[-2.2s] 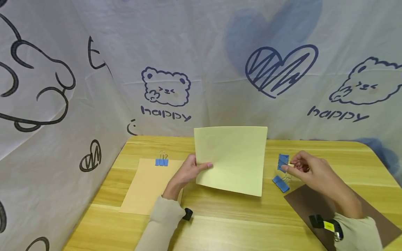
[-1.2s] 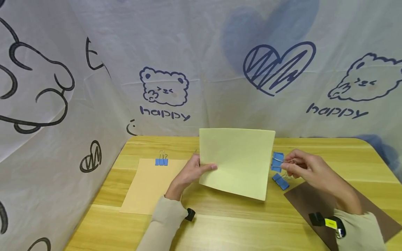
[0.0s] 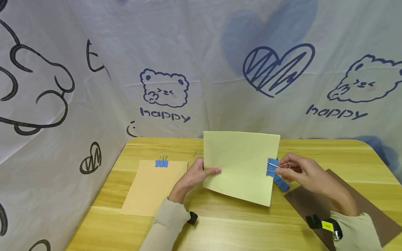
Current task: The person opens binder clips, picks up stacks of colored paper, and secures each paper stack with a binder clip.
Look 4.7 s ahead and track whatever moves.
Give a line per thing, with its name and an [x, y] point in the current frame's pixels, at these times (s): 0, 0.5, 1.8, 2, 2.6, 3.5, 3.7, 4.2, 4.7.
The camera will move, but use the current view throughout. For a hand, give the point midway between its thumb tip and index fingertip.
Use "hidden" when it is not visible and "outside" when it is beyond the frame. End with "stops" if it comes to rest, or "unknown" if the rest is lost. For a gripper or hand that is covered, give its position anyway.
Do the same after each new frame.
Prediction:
pale yellow-green paper stack: [241, 167] [242, 167] [241, 182] [244, 193] [244, 206] [237, 208] [231, 202] [224, 192] [221, 189]
blue binder clip: [273, 167] [272, 168] [271, 177] [270, 184] [265, 189] [253, 184] [246, 175] [232, 163] [223, 162]
left hand: [219, 166] [219, 167] [214, 166] [214, 167] [222, 177] [226, 173] [220, 168] [208, 160] [203, 163]
right hand: [272, 168] [271, 167] [270, 174] [269, 179] [263, 184] [255, 175] [258, 170] [265, 163] [271, 162]

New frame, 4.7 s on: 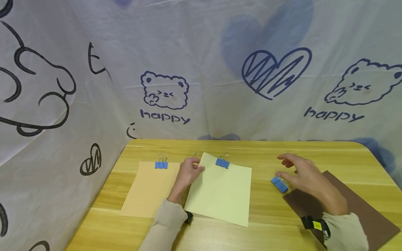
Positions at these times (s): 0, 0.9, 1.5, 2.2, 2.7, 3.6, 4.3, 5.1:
pale yellow-green paper stack: [220, 190] [220, 193] [225, 197] stops
brown paper stack: [352, 211] [352, 211] [352, 211] [352, 211] [352, 211] [352, 211] [343, 215] [343, 216]
blue binder clip: [280, 184] [280, 184] [281, 185] [305, 185] [328, 179] [358, 189] [364, 184] [363, 184]
left hand: [203, 164] [197, 168] [197, 172] [222, 173] [251, 180] [301, 196] [299, 198] [297, 194]
right hand: [270, 163] [275, 170] [277, 176] [297, 174] [322, 172] [352, 181] [359, 177] [358, 178]

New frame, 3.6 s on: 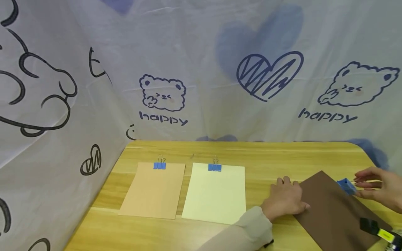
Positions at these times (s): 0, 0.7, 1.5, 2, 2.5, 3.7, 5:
brown paper stack: [336, 213] [331, 211] [330, 212] [317, 209] [296, 186] [232, 166] [226, 165]
blue binder clip: [347, 187] [351, 183] [350, 182] [351, 183] [353, 178] [320, 164] [314, 165]
left hand: [296, 195] [294, 197] [292, 194] [281, 187] [270, 172] [213, 163] [210, 161]
right hand: [346, 180] [351, 177] [351, 177] [351, 176] [353, 173] [318, 163] [311, 166]

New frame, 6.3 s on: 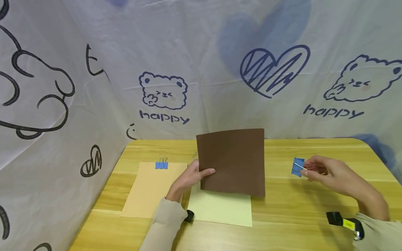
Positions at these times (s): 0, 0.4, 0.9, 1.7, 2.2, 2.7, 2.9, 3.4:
brown paper stack: [232, 162] [235, 167] [239, 170] [242, 172] [245, 173] [245, 173] [246, 170] [257, 180]
blue binder clip: [298, 167] [291, 169] [283, 170] [277, 172] [275, 174] [275, 173] [277, 168] [287, 176]
left hand: [214, 166] [216, 169] [219, 171] [221, 172] [223, 173] [225, 174] stops
right hand: [294, 168] [288, 169] [282, 170] [275, 172] [274, 173] [273, 169] [275, 164] [284, 170]

